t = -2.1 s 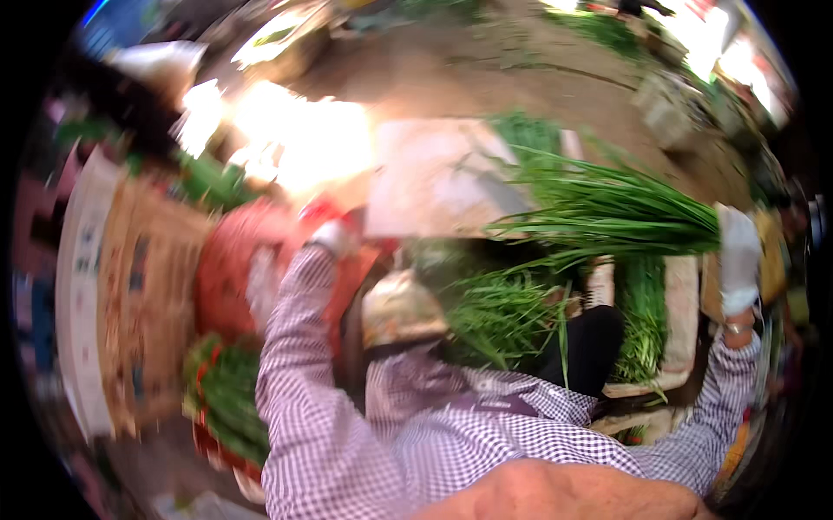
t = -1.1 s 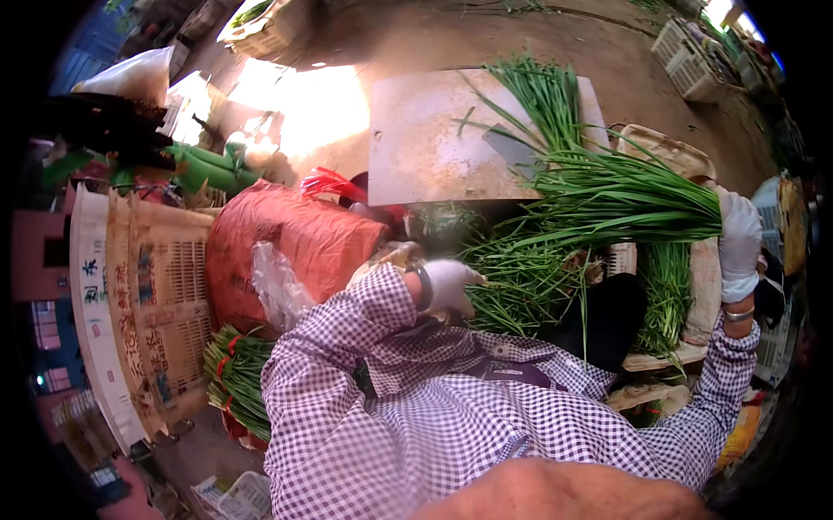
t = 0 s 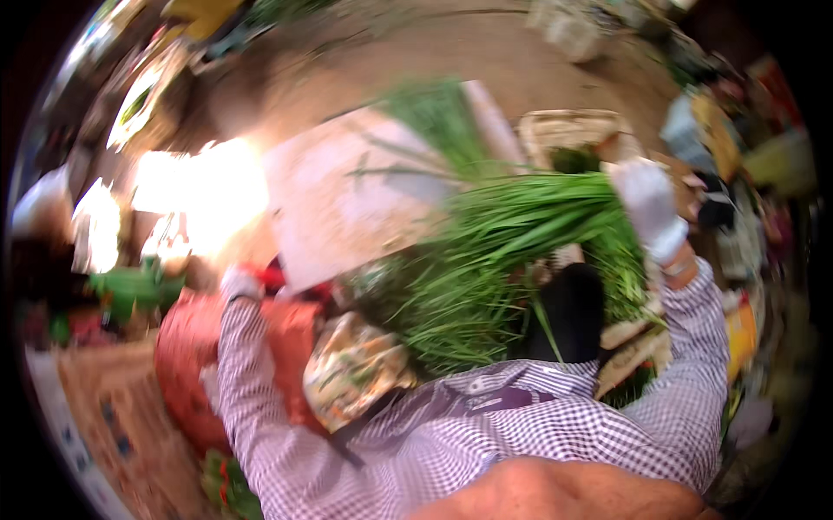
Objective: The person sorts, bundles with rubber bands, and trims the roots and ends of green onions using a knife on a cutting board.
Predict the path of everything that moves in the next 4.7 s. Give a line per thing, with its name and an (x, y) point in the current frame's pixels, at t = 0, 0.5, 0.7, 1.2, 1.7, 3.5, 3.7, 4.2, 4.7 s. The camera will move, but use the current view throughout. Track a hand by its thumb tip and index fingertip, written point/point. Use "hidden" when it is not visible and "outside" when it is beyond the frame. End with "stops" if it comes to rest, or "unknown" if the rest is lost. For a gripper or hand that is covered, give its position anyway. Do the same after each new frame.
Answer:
large bunch of green onions: (527, 218) (633, 271) (664, 253) (372, 42) (313, 234) (326, 233) (326, 233) (299, 250) (319, 234)
small bunch of green onions: (440, 126) (440, 126) (440, 126) (440, 126) (440, 126) (379, 24) (321, 24) (316, 215) hidden
red tie strip: hidden hidden (190, 234) (352, 189) (352, 185) (343, 172) stops
left hand: (259, 281)/(256, 274) (205, 272)/(198, 270) (196, 267)/(198, 264) (346, 255)/(353, 249) (366, 256)/(373, 249) (406, 239)/(409, 241) (410, 254)/(414, 225) (365, 243)/(344, 205) (363, 226)/(356, 197)
right hand: (619, 183)/(614, 169) (619, 201)/(622, 199) (630, 177)/(631, 174) outside (364, 201)/(365, 199) (472, 9)/outside (426, 21)/(423, 7) (356, 198)/(364, 199) (420, 205)/(422, 194)

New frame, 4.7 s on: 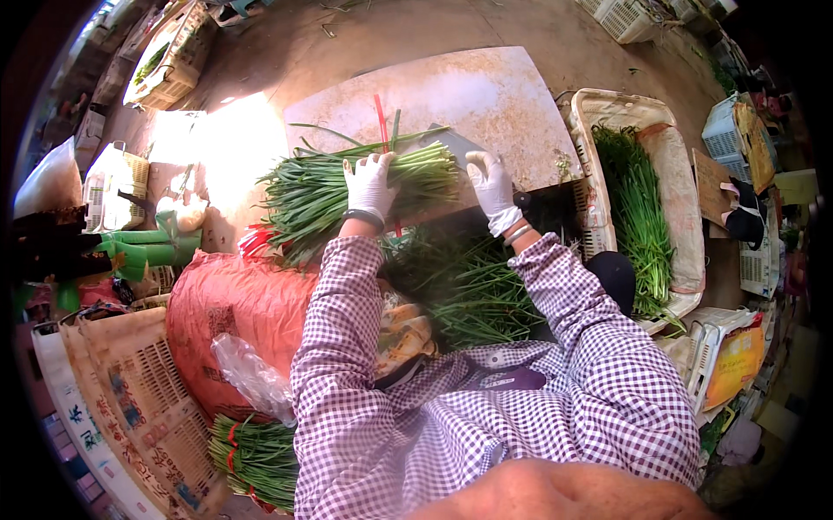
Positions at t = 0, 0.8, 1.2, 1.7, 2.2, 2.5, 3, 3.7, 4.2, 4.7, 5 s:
left hand: (397, 185)/(392, 154) (414, 193)/(398, 150) (415, 191)/(398, 151) (415, 204)/(399, 152) stops
right hand: (462, 170)/(466, 158) (443, 190)/(444, 184) (438, 205)/(439, 198) (438, 202)/(438, 199) (440, 197)/(441, 194) (493, 203)/(495, 204) (443, 211)/(453, 198) (462, 225)/(468, 216) (437, 195)/(439, 194) (520, 255)/(524, 253) (432, 195)/(438, 186)

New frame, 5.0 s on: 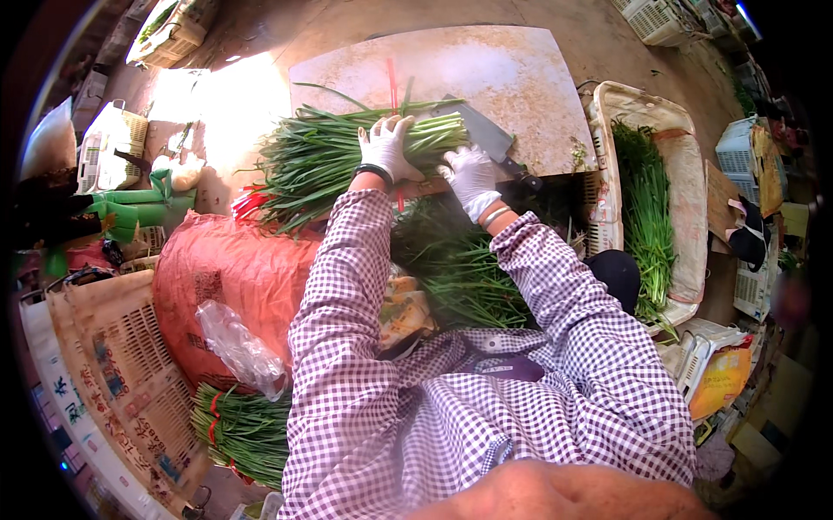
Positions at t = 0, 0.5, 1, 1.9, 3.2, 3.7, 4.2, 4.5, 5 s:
left hand: (419, 178)/(410, 118) (421, 178)/(411, 119) (421, 177)/(412, 119) (419, 177)/(411, 118) (418, 179)/(411, 119) (417, 178)/(408, 122) (409, 159)/(409, 143) (409, 165)/(412, 155) (430, 188)/(415, 159)
right hand: (441, 168)/(449, 159) (431, 160)/(435, 155) (444, 159)/(449, 155) (492, 203)/(497, 197) (508, 164)/(509, 167) (457, 150)/(468, 132) (501, 132)/(507, 130) (515, 114)/(519, 114) (441, 106)/(439, 101)

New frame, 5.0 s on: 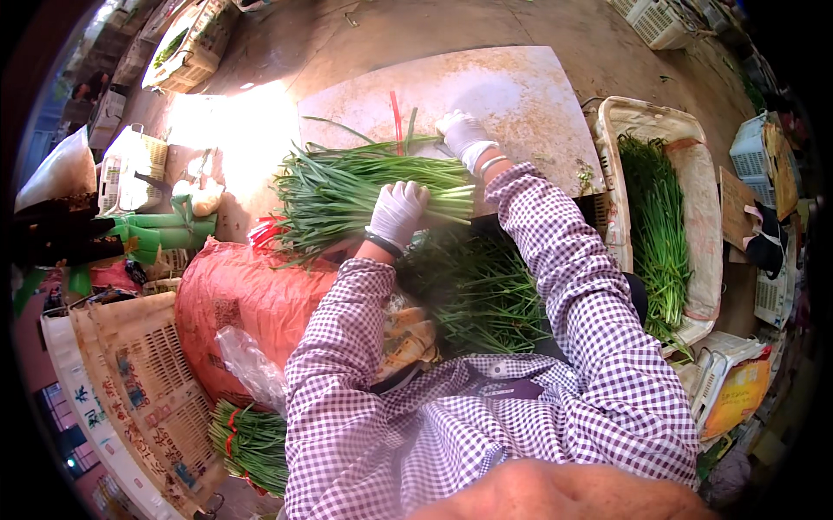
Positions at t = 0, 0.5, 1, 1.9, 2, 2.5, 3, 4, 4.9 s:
left hand: (437, 218)/(420, 190) (428, 211)/(420, 154) (424, 211)/(411, 157) (415, 211)/(407, 162) stops
right hand: (445, 134)/(443, 130) (439, 162)/(437, 162) (443, 188)/(430, 167) (442, 190)/(441, 164) (466, 166)/(470, 152) (432, 168)/(431, 163) (433, 162)/(434, 160) (450, 168)/(451, 163) (438, 198)/(434, 148)

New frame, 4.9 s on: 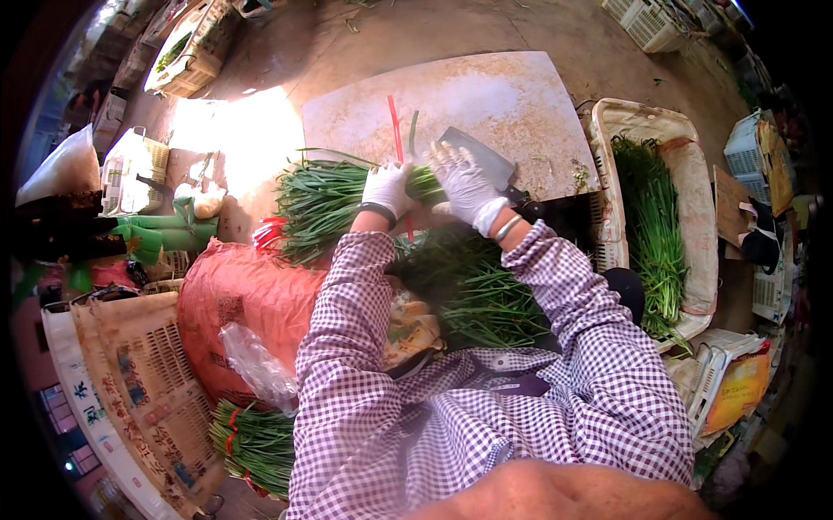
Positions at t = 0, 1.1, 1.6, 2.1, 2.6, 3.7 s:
large bunch of green onions: (355, 199) (354, 182) (362, 178) stops
left hand: (417, 208)/(408, 164) (406, 183)/(394, 151) (410, 194)/(408, 138) (514, 280)/(509, 270) (523, 293)/(513, 279) (658, 280)/(651, 280)
right hand: (438, 198)/(434, 150) (568, 237)/(578, 235) (554, 297)/(569, 268) (481, 331)/(475, 324) (653, 296)/(682, 285) (658, 290)/(665, 284)

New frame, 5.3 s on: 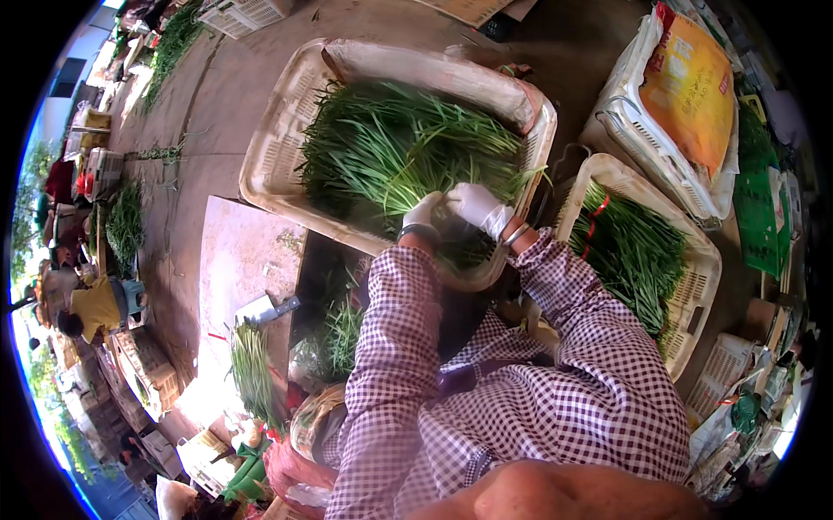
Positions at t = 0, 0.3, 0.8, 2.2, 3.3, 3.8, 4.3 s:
leafy handful of green onions: (394, 175) (389, 173) (386, 185) (262, 220) (306, 307) (278, 329) (259, 311)
left hand: (435, 187)/(439, 193) (432, 192)/(432, 195) (429, 193)/(433, 197) (293, 292)/(305, 274) (388, 382)/(357, 377) (328, 397)/(293, 369) (316, 380)/(307, 366)
right hand: (446, 201)/(452, 200) (446, 195)/(454, 152) (444, 188)/(446, 163) (441, 194)/(460, 149) (331, 338)/(320, 337) (328, 371)/(314, 359) (317, 349)/(297, 334)

